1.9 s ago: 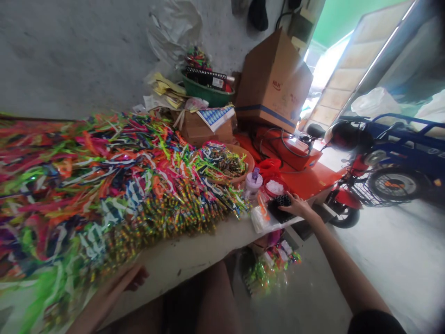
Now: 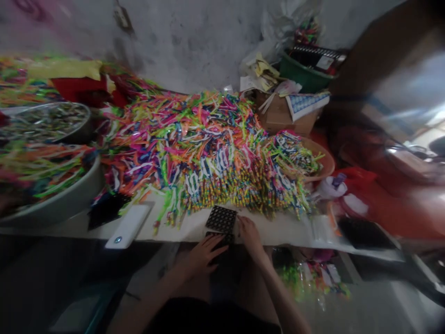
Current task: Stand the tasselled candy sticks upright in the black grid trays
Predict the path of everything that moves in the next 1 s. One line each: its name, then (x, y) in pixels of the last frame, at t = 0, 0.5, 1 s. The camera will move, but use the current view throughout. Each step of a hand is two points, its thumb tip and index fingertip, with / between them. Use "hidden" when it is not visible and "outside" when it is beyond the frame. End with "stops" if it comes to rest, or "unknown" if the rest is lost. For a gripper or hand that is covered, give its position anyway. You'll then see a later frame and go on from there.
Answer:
black grid tray: (221, 238) (230, 236) (230, 236)
left hand: (215, 264)/(229, 248) (225, 257)/(234, 238) (228, 261)/(234, 238)

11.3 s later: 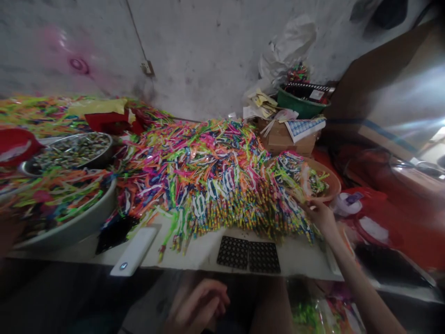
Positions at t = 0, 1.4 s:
small bunch of tasselled candy sticks: (304, 197) (230, 231)
right hand: (297, 204)/(303, 210) (232, 239)/(231, 239)

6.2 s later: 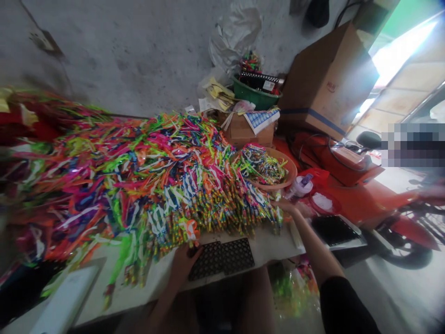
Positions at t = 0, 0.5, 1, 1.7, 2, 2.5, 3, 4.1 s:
large bunch of green and orange tasselled candy sticks: (278, 212) (281, 212) (293, 217) (307, 226) (305, 237) (205, 310) (191, 333) outside
left hand: (201, 246)/(196, 249) (201, 246)/(195, 249) (200, 246)/(194, 250) (201, 247)/(194, 251) (197, 258)/(187, 250) (209, 312)/(214, 289) (199, 333)/(204, 313) (129, 331)/(129, 320)

